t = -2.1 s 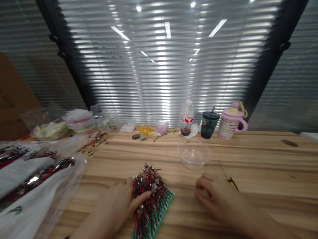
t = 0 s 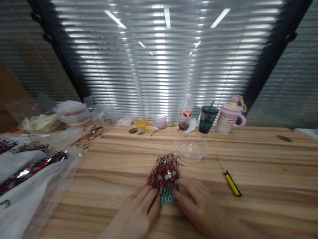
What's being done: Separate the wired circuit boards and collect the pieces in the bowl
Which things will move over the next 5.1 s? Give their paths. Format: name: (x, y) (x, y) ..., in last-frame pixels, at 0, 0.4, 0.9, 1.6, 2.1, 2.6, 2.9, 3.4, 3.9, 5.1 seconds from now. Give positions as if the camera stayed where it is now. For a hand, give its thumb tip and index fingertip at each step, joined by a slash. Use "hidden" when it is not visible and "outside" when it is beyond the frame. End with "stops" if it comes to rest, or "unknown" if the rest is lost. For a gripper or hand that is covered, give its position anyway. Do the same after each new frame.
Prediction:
large green circuit board panel with red wires: (165, 183) (164, 181) (163, 184) (165, 183) (162, 185) (163, 187) (163, 186) (164, 185) (154, 175) (162, 202)
left hand: (153, 208)/(161, 200) (149, 210)/(162, 200) (151, 211)/(162, 204) (151, 212)/(162, 201) (157, 216)/(166, 205) (157, 209)/(166, 215) (156, 208)/(167, 213) (158, 209)/(168, 205) (146, 175)/(146, 172) (172, 232)/(175, 205)
right hand: (180, 202)/(172, 195) (179, 207)/(171, 199) (179, 210)/(172, 203) (182, 202)/(174, 188) (182, 208)/(174, 201) (183, 211)/(175, 206) (183, 211)/(175, 205) (181, 204)/(175, 196) (173, 208)/(172, 213) outside/(172, 214)

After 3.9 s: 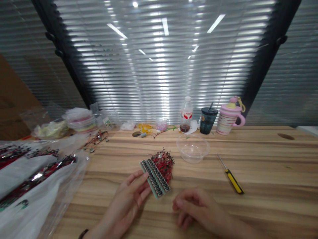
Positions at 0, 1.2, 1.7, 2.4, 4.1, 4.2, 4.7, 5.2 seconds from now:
large green circuit board panel with red wires: (158, 174) (166, 197) (158, 198) (144, 180) (132, 166) stops
smaller green circuit board section with red wires: hidden hidden (184, 197) (182, 181) (159, 209) (159, 206) (159, 200) (160, 197)
left hand: (151, 175)/(150, 172) (176, 224)/(178, 201) (169, 220)/(171, 194) (158, 194)/(157, 183) unknown
right hand: (177, 205)/(176, 211) (186, 233)/(176, 210) (190, 220)/(176, 201) (184, 195)/(181, 186) (178, 210)/(165, 196) (175, 203)/(167, 198) (173, 210)/(169, 214) (172, 205)/(170, 210)

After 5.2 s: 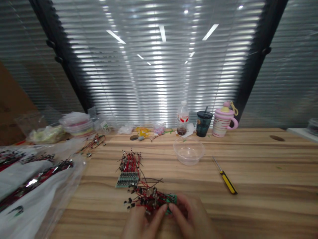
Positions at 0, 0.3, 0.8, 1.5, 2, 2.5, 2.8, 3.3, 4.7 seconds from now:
smaller green circuit board section with red wires: (157, 200) (159, 195) (161, 193) (165, 184) (165, 182) (167, 182) (165, 187) (173, 185) (156, 176)
yellow and black screwdriver: (226, 177) (226, 177) (226, 177) (226, 177) (226, 177) (226, 177) (226, 177) (226, 177) (217, 163)
right hand: (169, 207)/(167, 213) (167, 207)/(164, 208) (169, 203)/(167, 204) (174, 192)/(170, 193) (176, 191)/(172, 192) (174, 190)/(171, 191) (176, 197)/(174, 197) (180, 196)/(173, 197) (222, 178)/(219, 175)

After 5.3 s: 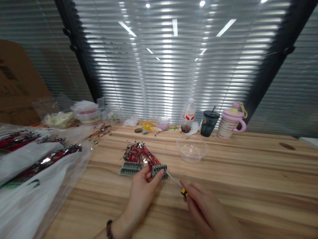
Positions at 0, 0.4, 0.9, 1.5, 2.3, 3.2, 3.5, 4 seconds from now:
smaller green circuit board section with red wires: (155, 165) (155, 166) (154, 169) (154, 166) (154, 167) (157, 165) (157, 165) (169, 179)
yellow and black screwdriver: (182, 190) (181, 196) (175, 202) (178, 199) (181, 196) (190, 188) (190, 182) (197, 177)
left hand: (165, 170)/(162, 167) (166, 172)/(162, 167) (165, 173)/(161, 168) (165, 173)/(160, 168) (164, 171)/(159, 168) (167, 173)/(162, 168) (166, 173)/(164, 168) (178, 189)/(176, 180)
right hand: (187, 200)/(174, 192) (185, 205)/(172, 196) (183, 219)/(168, 190) (183, 210)/(169, 190) (184, 205)/(171, 189) (185, 188)/(176, 188) (185, 185)/(178, 185) (181, 188)/(189, 183)

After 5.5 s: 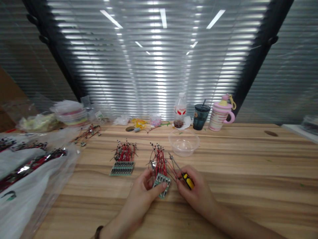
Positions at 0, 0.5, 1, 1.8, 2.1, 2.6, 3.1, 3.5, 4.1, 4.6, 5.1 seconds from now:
smaller green circuit board section with red wires: (160, 175) (158, 172) (156, 173) (161, 182) (161, 180) (164, 182) stops
narrow green circuit board strip with wires: (177, 179) (176, 181) (164, 188) (171, 201) (169, 199) (176, 204) (175, 207) (176, 207) (175, 204) (175, 205) (175, 207)
yellow and black screwdriver: (185, 176) (186, 173) (205, 162) (220, 178) stops
left hand: (169, 182)/(163, 172) (163, 178)/(158, 168) (161, 178)/(156, 169) (167, 184)/(164, 176) (164, 184)/(161, 177) (169, 187)/(165, 179) (171, 189)/(165, 181) (173, 188)/(164, 183) (171, 184)/(165, 178) (172, 186)/(165, 179) (173, 187)/(161, 181)
right hand: (178, 180)/(179, 179) (179, 171)/(181, 175) (209, 173)/(206, 174) (178, 181)/(175, 175) (175, 183)/(175, 180) (172, 184)/(169, 183) (172, 185)/(169, 186) (173, 185)/(170, 188) (171, 189)/(170, 184) (172, 188)/(172, 187) (169, 186)/(173, 191)

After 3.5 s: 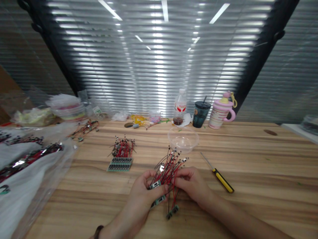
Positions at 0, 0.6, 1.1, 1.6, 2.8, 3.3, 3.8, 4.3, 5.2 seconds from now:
smaller green circuit board section with red wires: (161, 181) (160, 178) (162, 177) (163, 179) (157, 170) (154, 166) (155, 168) (157, 171) (159, 174)
narrow green circuit board strip with wires: (173, 204) (173, 200) (172, 201) (173, 203) (170, 188) (173, 186) (177, 193) (173, 194) (176, 192)
left hand: (170, 185)/(162, 179) (169, 181)/(162, 175) (169, 182)/(163, 175) (171, 184)/(159, 178) (163, 174)/(156, 169) (161, 174)/(150, 169) (160, 175)/(151, 170) (164, 178)/(154, 174) (168, 184)/(157, 178)
right hand: (171, 182)/(168, 184) (169, 185)/(168, 181) (170, 185)/(170, 184) (167, 182)/(171, 188) (173, 171)/(169, 173) (169, 181)/(173, 174) (172, 182)/(170, 173) (172, 181)/(174, 182) (172, 175)/(173, 172)

